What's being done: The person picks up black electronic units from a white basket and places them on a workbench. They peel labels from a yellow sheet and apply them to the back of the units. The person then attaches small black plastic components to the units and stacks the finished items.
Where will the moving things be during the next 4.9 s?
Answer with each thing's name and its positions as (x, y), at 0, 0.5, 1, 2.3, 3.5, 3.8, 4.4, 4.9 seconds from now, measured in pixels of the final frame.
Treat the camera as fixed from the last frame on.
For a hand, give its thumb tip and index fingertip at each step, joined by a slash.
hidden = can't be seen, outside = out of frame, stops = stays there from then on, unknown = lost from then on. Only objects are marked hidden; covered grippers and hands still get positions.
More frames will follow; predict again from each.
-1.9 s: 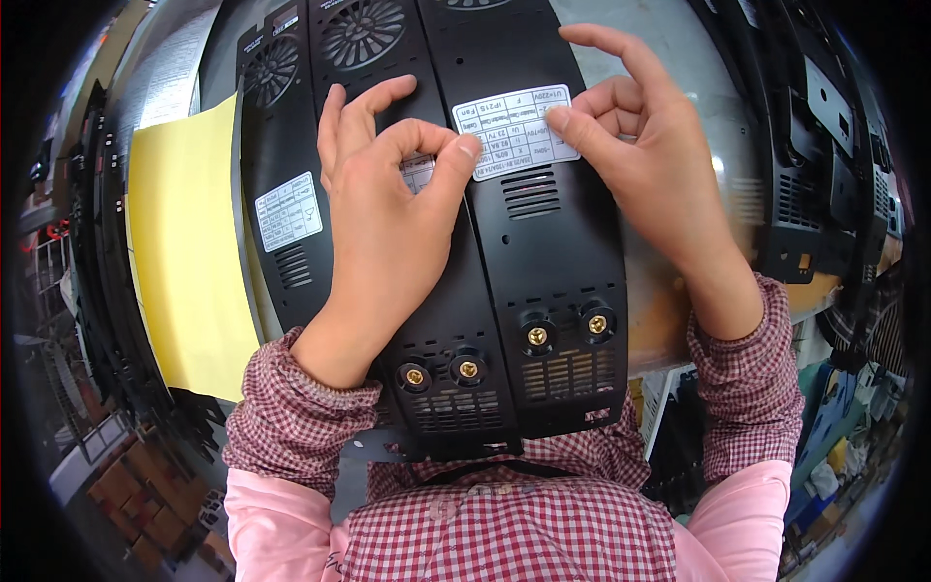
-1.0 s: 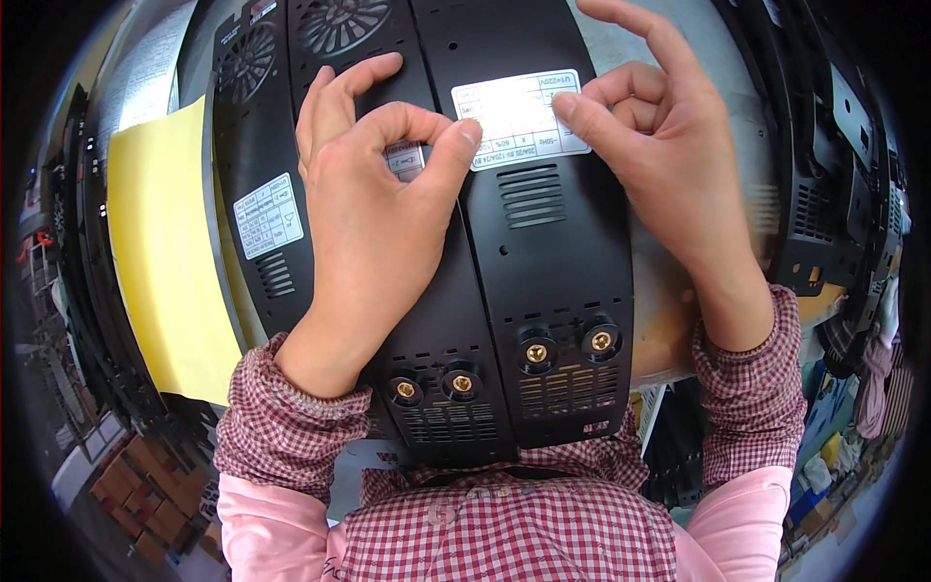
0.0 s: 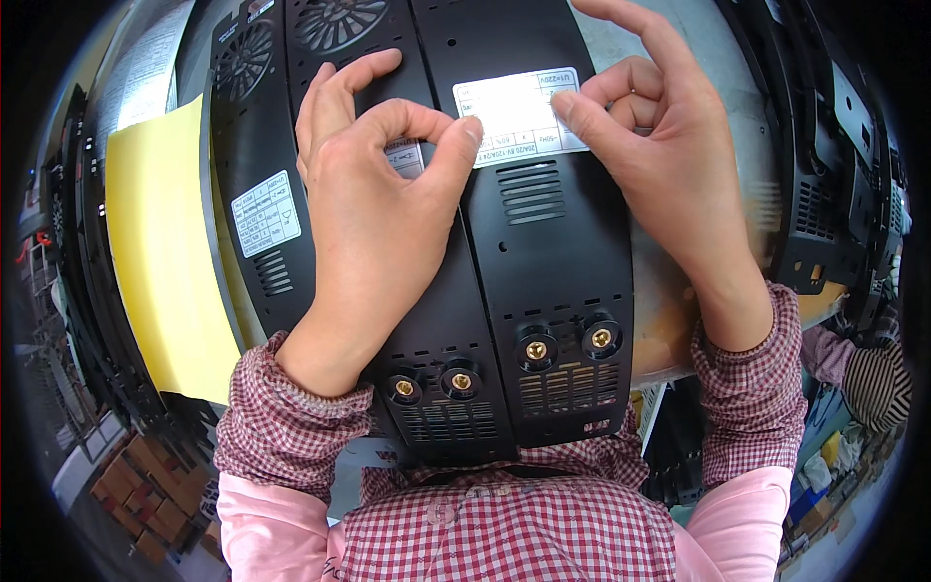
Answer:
white printed label: (521, 116) (521, 117) (540, 132) (538, 152) stops
black vented panel: (263, 196) (263, 196) (263, 196) (263, 196) (263, 196) (263, 196) (329, 185) (211, 257)
red and black rocker switch: hidden hidden hidden hidden hidden hidden (674, 30) outside
handful of red and black switches: hidden hidden hidden hidden outside (672, 46) stops
left hand: (463, 135)/(431, 136) (465, 137)/(428, 97) (572, 239)/(620, 168) (221, 174)/(206, 144) (219, 163)/(205, 137) (230, 101)/(207, 68) (301, 27)/(255, 22) (170, 4)/outside
right hand: (568, 102)/(581, 17) (575, 101)/outside (634, 97)/(632, 33) unknown

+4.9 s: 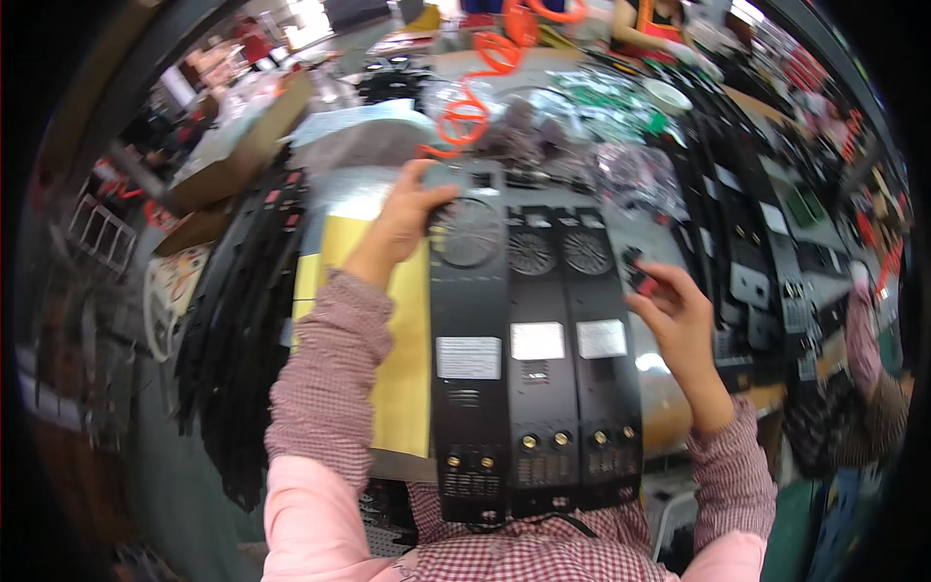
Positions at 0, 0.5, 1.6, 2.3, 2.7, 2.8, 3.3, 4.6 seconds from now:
black vented panel: (468, 342) (460, 369) outside outside outside outside (425, 382) (438, 419)
red and black rocker switch: (644, 284) (604, 297) (581, 218) (518, 186) (492, 218) (490, 213) (408, 178) (421, 239)
left hand: (459, 187)/(449, 163) (402, 174)/(416, 153) (488, 221)/(494, 159) (528, 201)/(466, 134) (507, 200)/(446, 161) (503, 199)/(443, 163) (399, 215)/(363, 196) (543, 239)/(502, 203)
right hand: (632, 300)/(642, 269) (593, 308)/(607, 266) (571, 239)/(582, 168) (549, 156)/(527, 115) (516, 172)/(512, 141) (514, 172)/(511, 148) (605, 197)/(607, 173) (644, 284)/(650, 259)

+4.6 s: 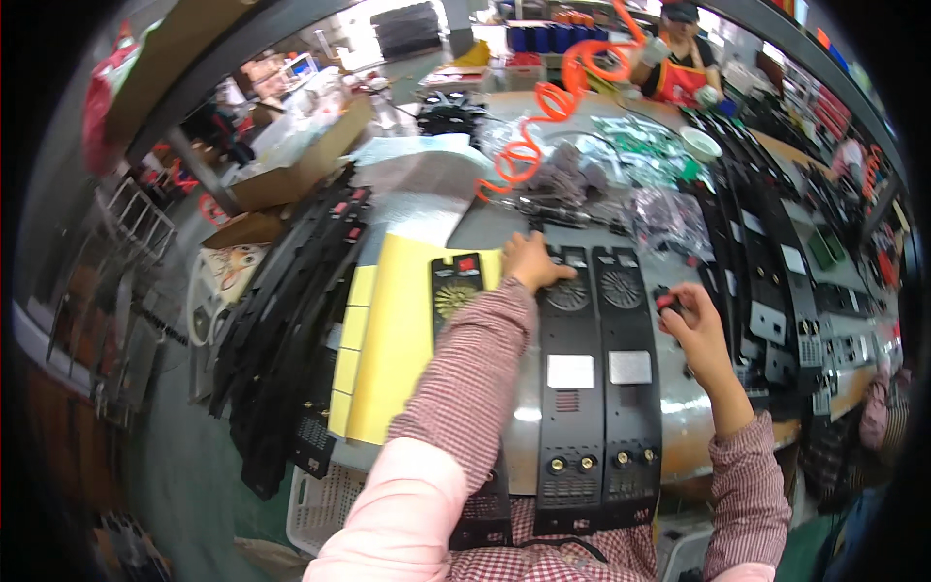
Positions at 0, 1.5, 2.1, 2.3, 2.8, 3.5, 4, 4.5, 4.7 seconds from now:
white printed label: (630, 367) (630, 367) (630, 367) (630, 367) (630, 367) (630, 367) (631, 370) (663, 425) (715, 471)
black vented panel: (570, 368) (594, 474) (565, 450) (566, 444) (574, 433) (570, 407) stops
black vented panel: (630, 365) (630, 365) (630, 365) (630, 365) (630, 365) (630, 365) (632, 370) (666, 394) (726, 433)
red and black rocker switch: (668, 303) (623, 195) (650, 189) (652, 187) (634, 193) (543, 246) (517, 262) stops
red and black rocker switch: hidden hidden hidden hidden hidden (692, 359) (697, 360) (705, 363) (750, 357)
left hand: (571, 274)/(535, 239) (589, 195)/(591, 168) (631, 197)/(598, 156) (642, 190)/(579, 150) (618, 198)/(571, 179) (555, 287)/(541, 250) (601, 298)/(574, 294) (615, 218)/(625, 218) (638, 217)/(660, 216)
right hand: (663, 316)/(669, 292) (633, 227)/(645, 172) (662, 182)/(648, 137) (661, 169)/(645, 134) (638, 184)/(625, 157) (681, 366)/(696, 352) (657, 337)/(654, 337) (684, 377)/(716, 345) (713, 373)/(762, 323)

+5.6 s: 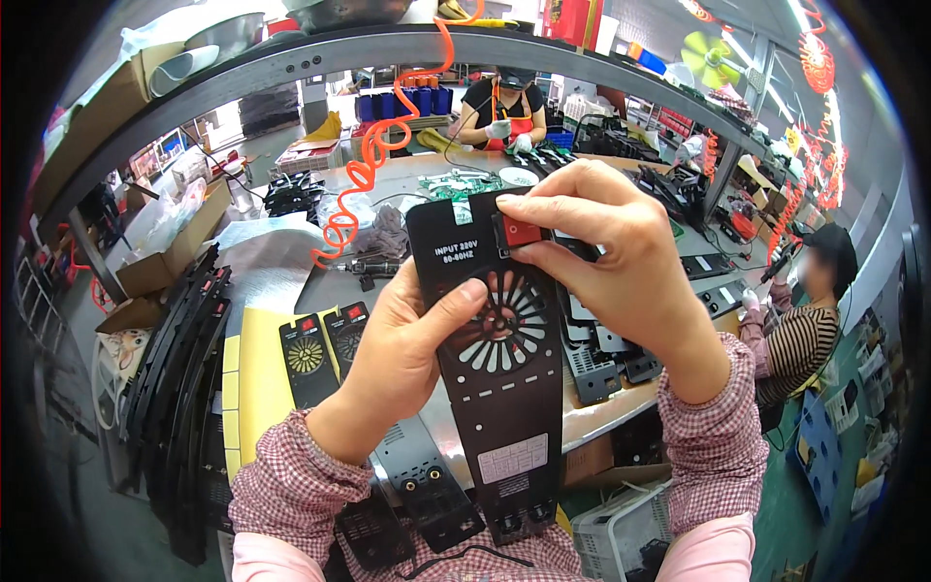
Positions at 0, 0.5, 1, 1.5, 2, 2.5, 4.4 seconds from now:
white printed label: (514, 458) (507, 473) (503, 484) (493, 399) (399, 395) (403, 399) hidden
black vented panel: (320, 400) (320, 400) (320, 400) (320, 400) (312, 425) (294, 405) (582, 243)
black vented panel: (400, 436) (400, 436) (400, 436) (400, 436) (363, 401) (344, 382) hidden
black vented panel: (505, 407) (499, 417) (495, 423) (478, 365) (399, 395) (402, 396) hidden
red and black rocker switch: (307, 324) (307, 324) (307, 324) (307, 324) (313, 322) (287, 298) hidden
red and black rocker switch: (521, 230) (499, 233) (486, 247) (423, 214) (364, 296) hidden hidden
left hand: (474, 281)/(477, 243) (483, 245)/(451, 217) (479, 254)/(439, 246) (311, 392)/(283, 352) (332, 478)/(311, 453) (316, 448)/(313, 432) (561, 246)/(530, 229)
right hand: (532, 252)/(514, 208) (502, 231)/(492, 199) (490, 242)/(490, 206) (499, 390)/(489, 368) (402, 389)/(414, 374) (409, 403)/(414, 386) (588, 287)/(592, 270)

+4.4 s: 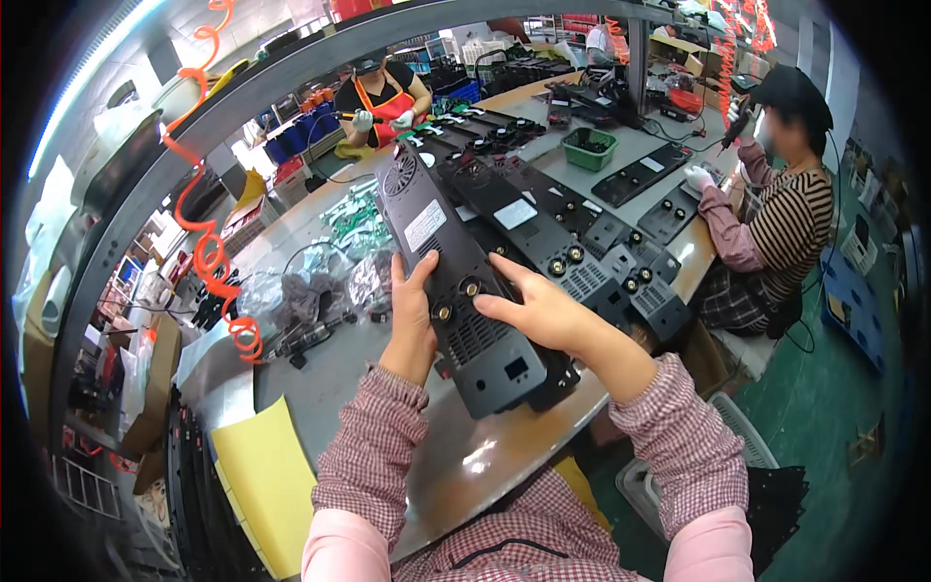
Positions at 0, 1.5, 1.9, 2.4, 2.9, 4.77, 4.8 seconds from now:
black vented panel: (441, 255) (497, 212) stops
black vented panel: hidden hidden (756, 480) (756, 480) (756, 480) (763, 458) (773, 467)
left hand: (436, 255)/(410, 241) (533, 458)/(548, 416) (528, 460)/(558, 430) (518, 453)/(547, 429) (507, 452)/(536, 429) (555, 459)/(572, 435) (563, 457)/(580, 433)
right hand: (476, 299)/(491, 260) (811, 436)/(816, 428) (717, 573)/(722, 572) (719, 577)/(722, 581) (752, 509)/(762, 510) (806, 457)/(811, 470) (819, 467)/(822, 481)

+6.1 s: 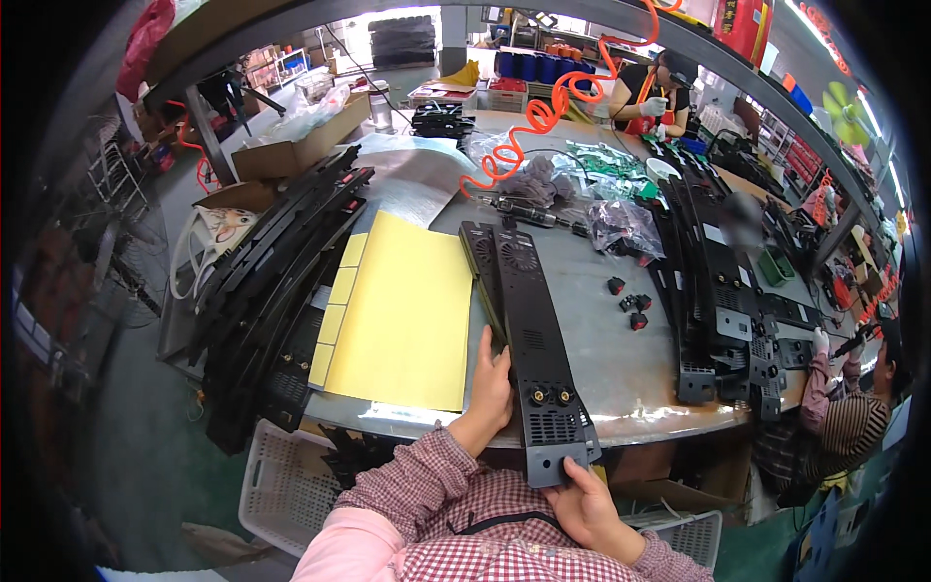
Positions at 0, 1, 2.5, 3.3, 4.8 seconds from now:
black vented panel: (532, 327) (539, 314) (577, 323) (568, 343) (570, 330)
black vented panel: (499, 306) (533, 313) (524, 324) (520, 336) (517, 332)
black vented panel: (487, 298) (519, 312) (464, 325) (468, 327) (460, 326)
yellow label sheet: (400, 313) (400, 313) (400, 313) (400, 313) (381, 314)
left hand: (509, 347)/(495, 329) (540, 347)/(516, 313) (531, 392)/(523, 346) (507, 396)/(501, 350) (362, 251)/(350, 246)
right hand: (570, 461)/(563, 445) (541, 388)/(568, 334) (564, 388)/(601, 335) (550, 405)/(571, 372) (565, 361)/(563, 342)

